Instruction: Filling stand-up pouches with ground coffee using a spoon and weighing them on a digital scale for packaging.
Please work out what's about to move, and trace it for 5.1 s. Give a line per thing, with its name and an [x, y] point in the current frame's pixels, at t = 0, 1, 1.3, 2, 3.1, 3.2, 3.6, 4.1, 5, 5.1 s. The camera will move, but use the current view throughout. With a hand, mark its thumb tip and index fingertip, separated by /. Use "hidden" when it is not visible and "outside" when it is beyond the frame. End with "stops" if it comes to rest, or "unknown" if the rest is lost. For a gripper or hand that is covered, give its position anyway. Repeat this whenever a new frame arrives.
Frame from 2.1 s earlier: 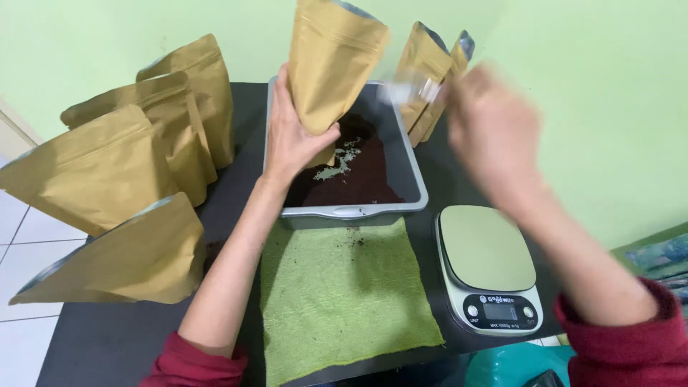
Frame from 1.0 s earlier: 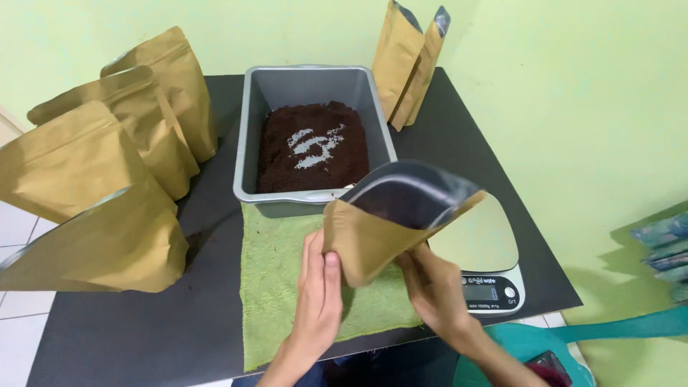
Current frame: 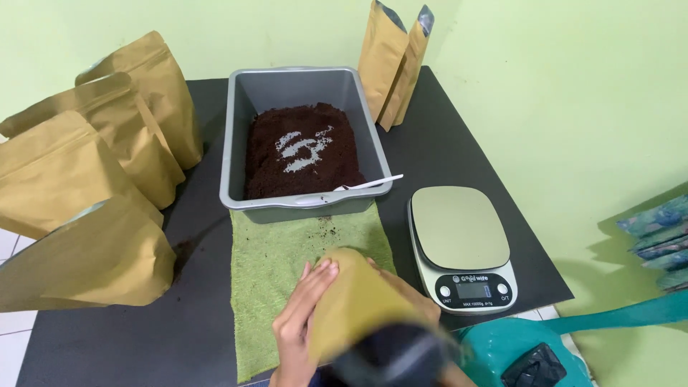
kraft paper stand-up pouch: [371, 317] [494, 165] [494, 165] [494, 165] [494, 165] [494, 165] [494, 165] [494, 169] [321, 233] [319, 241]
left hand: [325, 294]/[331, 276] [319, 283]/[331, 270] [320, 286]/[330, 273] [326, 285]/[336, 272] [277, 315]/[290, 305] [275, 315]/[288, 307] [281, 315]/[294, 306] [320, 295]/[328, 282] [289, 270]/[301, 262] [285, 276]/[283, 253]
right hand: [397, 283]/[399, 285] [556, 229]/[541, 214] [554, 231]/[538, 224] [544, 228]/[531, 223] [541, 226]/[530, 222] [540, 226]/[528, 222] [533, 223]/[524, 213] [501, 212]/[500, 204] [358, 261]/[355, 266] [357, 269]/[351, 261]

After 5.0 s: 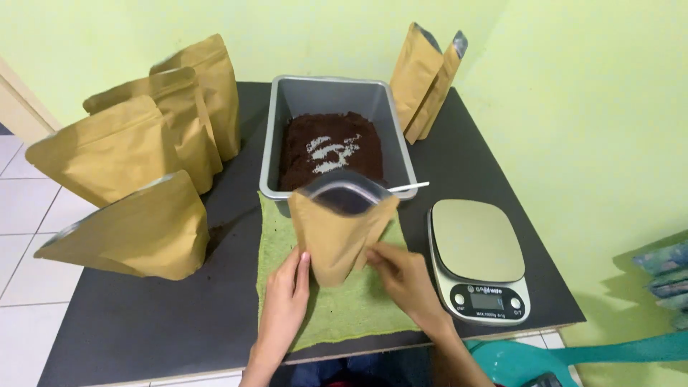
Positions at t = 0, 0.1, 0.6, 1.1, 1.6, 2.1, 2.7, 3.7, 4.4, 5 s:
kraft paper stand-up pouch: [340, 226] [337, 232] [369, 268] [365, 259] [374, 281] [353, 246] [339, 233] [368, 266] [337, 237] [383, 285]
white plastic spoon: [402, 188] [402, 188] [384, 189] [361, 174] [360, 156] [378, 139] [371, 188] [373, 153] [395, 150] [369, 156]
left hand: [307, 256]/[318, 253] [303, 261]/[302, 242] [339, 292]/[315, 254] [337, 285]/[315, 248] [328, 287]/[327, 260] [338, 284]/[309, 248] [336, 280]/[308, 247] [332, 286]/[320, 249] [336, 283]/[305, 252] [327, 287]/[337, 261]
right hand: [371, 257]/[368, 261] [370, 263]/[365, 256] [398, 188]/[405, 187] [384, 157]/[377, 165] [384, 150]/[383, 153] [404, 131]/[411, 151] [432, 172]/[414, 178] [398, 144]/[401, 161] [450, 145]/[443, 149] [391, 144]/[386, 147]

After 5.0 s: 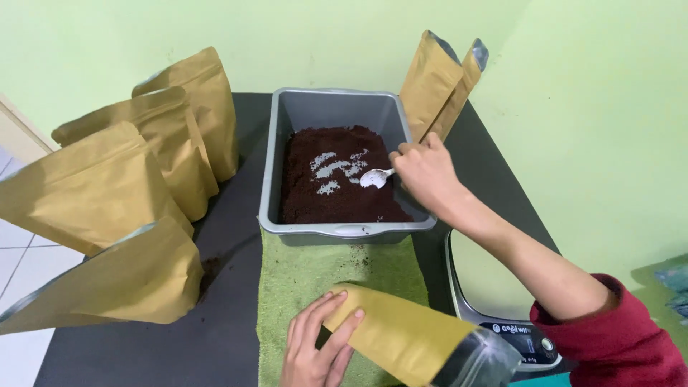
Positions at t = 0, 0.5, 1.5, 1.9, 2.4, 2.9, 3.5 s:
kraft paper stand-up pouch: [414, 339] [411, 328] [350, 273] [340, 272] [369, 291] [460, 249] [562, 221]
white plastic spoon: [385, 174] [384, 167] [412, 166] [409, 211] stops
left hand: [347, 338]/[359, 310] [354, 336]/[349, 301] [355, 330]/[311, 296] [370, 335]/[324, 290] [327, 322]/[335, 321] [335, 327]/[334, 291] [331, 323]/[338, 300]
right hand: [410, 161]/[404, 165] [407, 156]/[411, 167] [455, 171]/[455, 175] [429, 238]/[411, 218] [421, 313]/[414, 307] [494, 315]/[478, 302] [560, 268]/[553, 272]

